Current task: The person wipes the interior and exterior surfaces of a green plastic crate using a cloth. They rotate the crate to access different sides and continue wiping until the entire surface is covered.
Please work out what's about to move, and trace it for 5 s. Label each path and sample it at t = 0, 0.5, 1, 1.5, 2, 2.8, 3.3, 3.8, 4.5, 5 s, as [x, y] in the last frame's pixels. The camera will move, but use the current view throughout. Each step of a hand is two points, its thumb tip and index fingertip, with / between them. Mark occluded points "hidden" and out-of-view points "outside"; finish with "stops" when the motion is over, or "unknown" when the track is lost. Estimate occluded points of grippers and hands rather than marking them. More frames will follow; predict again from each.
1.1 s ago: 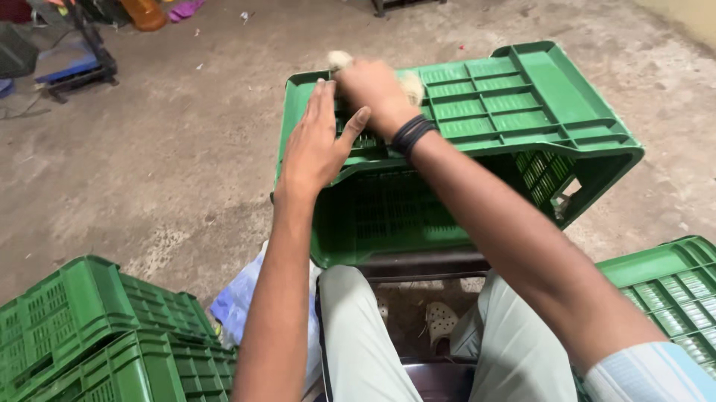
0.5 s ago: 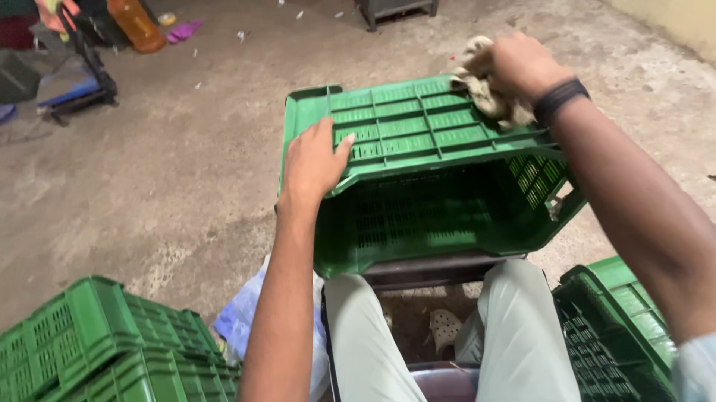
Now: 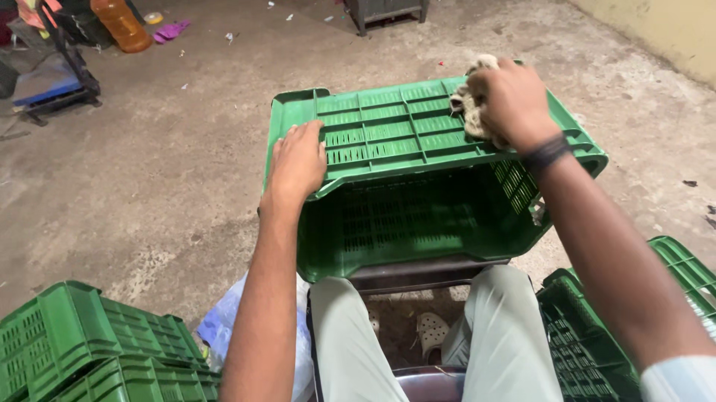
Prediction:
beige cleaning cloth: [477, 102] [455, 110] [341, 123] [304, 103] [398, 133] [381, 143] [446, 112] [364, 144] [316, 150] [407, 135]
left hand: [322, 146]/[318, 126] [319, 141]/[316, 117] [294, 133]/[280, 107] [236, 121]/[236, 121] [261, 115]/[266, 135] [269, 119]/[267, 135] [279, 117]/[269, 133] [259, 112]/[264, 129] [231, 104]/[269, 121] [249, 105]/[253, 104]
right hand: [483, 98]/[470, 85] [455, 123]/[442, 111] [325, 126]/[312, 116] [284, 106]/[268, 102] [413, 157]/[386, 146] [382, 173]/[351, 166] [451, 142]/[433, 119] [373, 170]/[347, 167] [326, 183]/[301, 177] [416, 169]/[400, 152]

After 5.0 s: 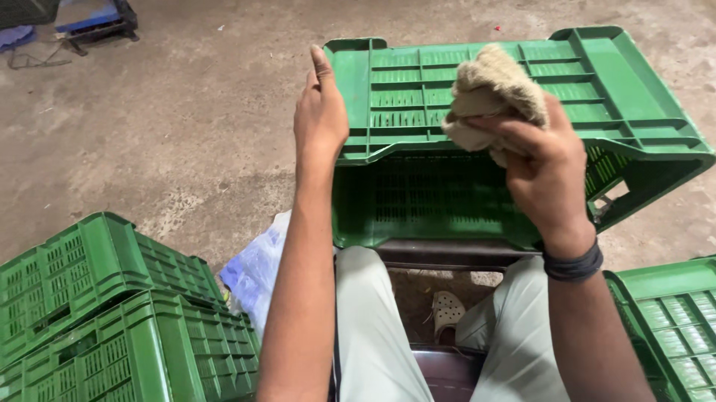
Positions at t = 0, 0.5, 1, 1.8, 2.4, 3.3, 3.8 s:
beige cleaning cloth: [493, 100] [309, 102] [337, 99] [336, 81] [393, 57] [601, 70] [461, 84]
left hand: [318, 50]/[314, 52] [242, 76]/[308, 56] [248, 74]/[305, 59] [282, 63]/[315, 71] [311, 66]/[322, 88] [316, 59]/[329, 80] [378, 75]/[358, 68]
right hand: [495, 141]/[483, 120] [337, 147]/[300, 117] [361, 139]/[341, 118] [348, 119]/[336, 102] [394, 60]/[384, 38] [600, 97]/[605, 64] [458, 130]/[452, 89]

